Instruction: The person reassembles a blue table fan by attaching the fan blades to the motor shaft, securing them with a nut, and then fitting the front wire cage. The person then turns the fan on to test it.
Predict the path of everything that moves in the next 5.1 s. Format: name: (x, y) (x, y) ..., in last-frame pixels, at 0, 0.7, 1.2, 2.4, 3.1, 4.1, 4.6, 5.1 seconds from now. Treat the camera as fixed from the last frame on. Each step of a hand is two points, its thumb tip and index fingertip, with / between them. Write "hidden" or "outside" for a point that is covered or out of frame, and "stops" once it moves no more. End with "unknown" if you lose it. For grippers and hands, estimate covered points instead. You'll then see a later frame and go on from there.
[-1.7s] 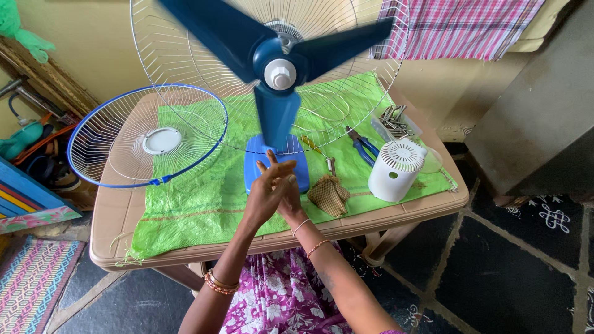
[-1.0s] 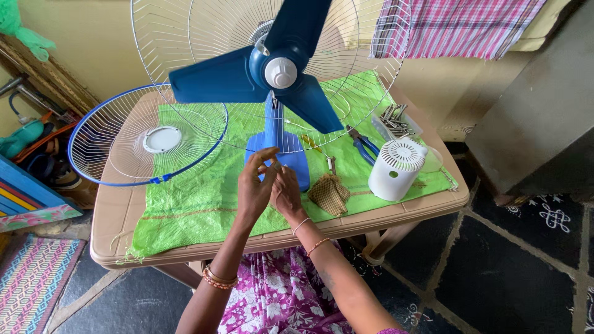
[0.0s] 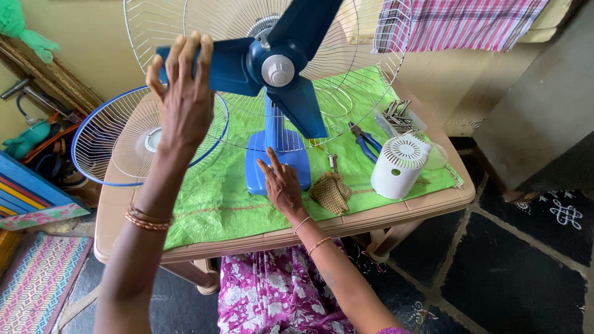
left hand: (200, 86)/(206, 43) (261, 160)/(268, 130) (295, 215)/(302, 201) (258, 147)/(237, 113) (245, 126)/(227, 86) (265, 159)/(258, 142) (300, 213)/(303, 199) (277, 202)/(279, 193)

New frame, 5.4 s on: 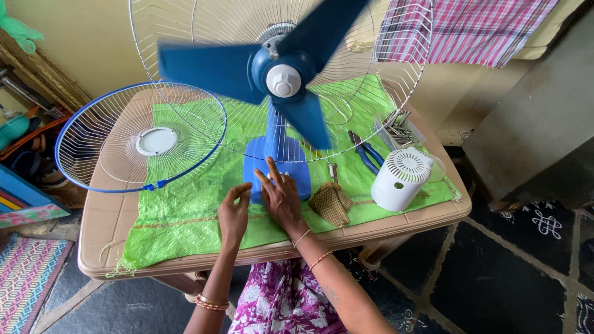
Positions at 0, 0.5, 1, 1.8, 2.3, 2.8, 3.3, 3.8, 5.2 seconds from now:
left hand: (249, 194)/(250, 185) (251, 193)/(246, 182) (262, 192)/(249, 176) (263, 193)/(252, 178) (264, 193)/(253, 179) (266, 180)/(263, 168) (289, 120)/(242, 64) (289, 116)/(242, 58) (252, 60)/(250, 53)
right hand: (262, 186)/(257, 169) (280, 181)/(276, 169) (277, 175)/(291, 158) (278, 176)/(290, 160) stops

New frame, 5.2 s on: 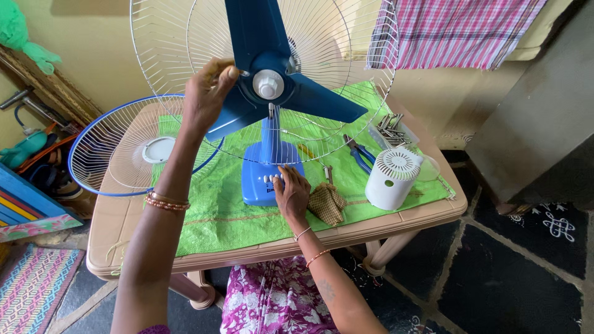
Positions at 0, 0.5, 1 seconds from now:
left hand: (238, 72)/(239, 67) (234, 121)/(229, 112) (206, 136)/(205, 128)

